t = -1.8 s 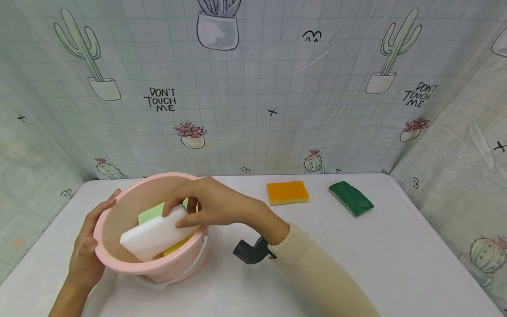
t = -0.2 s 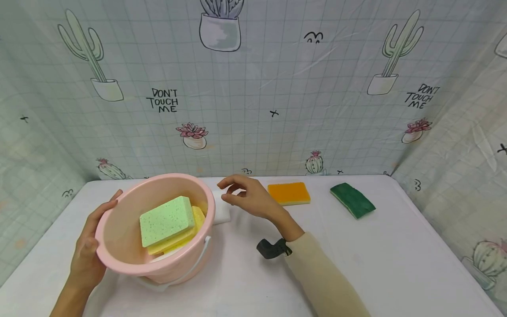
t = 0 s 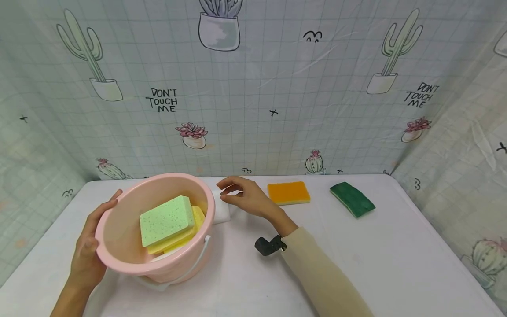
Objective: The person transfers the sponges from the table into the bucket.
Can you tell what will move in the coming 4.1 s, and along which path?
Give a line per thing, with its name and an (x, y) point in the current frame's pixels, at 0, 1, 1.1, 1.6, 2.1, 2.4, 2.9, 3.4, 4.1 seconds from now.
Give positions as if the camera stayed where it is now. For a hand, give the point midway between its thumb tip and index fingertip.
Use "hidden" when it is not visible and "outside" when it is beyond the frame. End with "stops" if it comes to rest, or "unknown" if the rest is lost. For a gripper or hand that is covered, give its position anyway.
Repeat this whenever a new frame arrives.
white foam sponge: (219, 208) (220, 208) (220, 208) (220, 208) (227, 215) (232, 221) (234, 228) (233, 227) (236, 219)
right hand: (217, 192) (208, 196) (211, 196) (216, 197) (229, 201) (234, 209) (241, 222) (243, 223) (247, 210)

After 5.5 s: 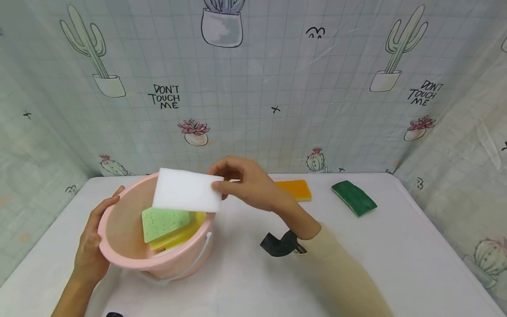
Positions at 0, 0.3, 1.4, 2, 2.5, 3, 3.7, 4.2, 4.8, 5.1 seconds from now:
white foam sponge: (189, 190) (162, 217) (168, 238) (172, 240) stops
orange-topped sponge: (292, 190) (292, 190) (292, 190) (292, 190) (292, 190) (292, 190) (292, 190) (289, 190) (287, 190) (282, 185)
right hand: (208, 182) (183, 200) (180, 216) (211, 192) (259, 184) (288, 181) (300, 188) (300, 193) (299, 193) (296, 189)

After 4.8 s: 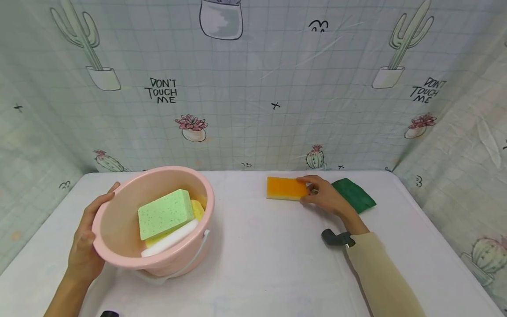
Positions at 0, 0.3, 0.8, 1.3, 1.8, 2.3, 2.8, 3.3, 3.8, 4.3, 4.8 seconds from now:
orange-topped sponge: (288, 188) (283, 184) (268, 174) (232, 169) (179, 194) (157, 209) (159, 216) (163, 223) stops
right hand: (298, 190) (295, 187) (285, 178) (254, 174) (203, 191) (177, 201) (174, 206) (172, 210) (171, 209) (170, 209) (202, 184)

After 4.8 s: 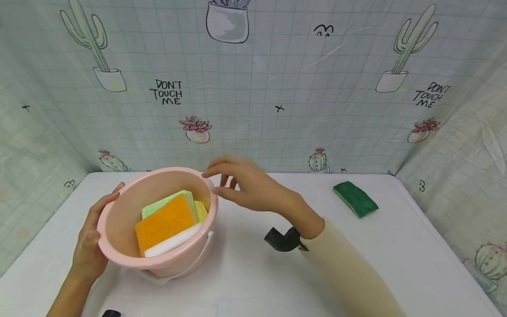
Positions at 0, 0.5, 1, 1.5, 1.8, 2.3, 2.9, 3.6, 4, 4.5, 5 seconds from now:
dark green scouring sponge: (356, 199) (356, 199) (356, 199) (356, 199) (361, 200) (358, 197) (359, 199) (356, 198) (358, 199) (346, 196) (328, 188)
right hand: (207, 186) (289, 172) (332, 183) (356, 197) (362, 197) (363, 202) (364, 205) (364, 204) (363, 205) (354, 200) (336, 192)

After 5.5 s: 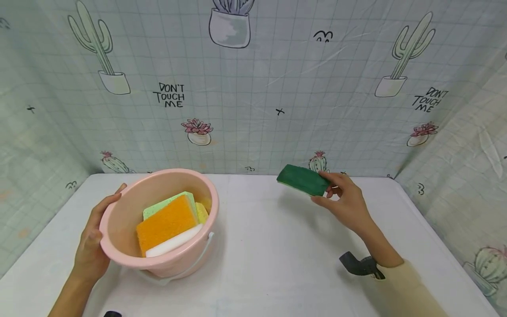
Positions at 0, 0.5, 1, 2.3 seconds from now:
dark green scouring sponge: (303, 180) (277, 175) (258, 170) (170, 194)
right hand: (315, 186) (291, 180) (273, 174) (189, 190)

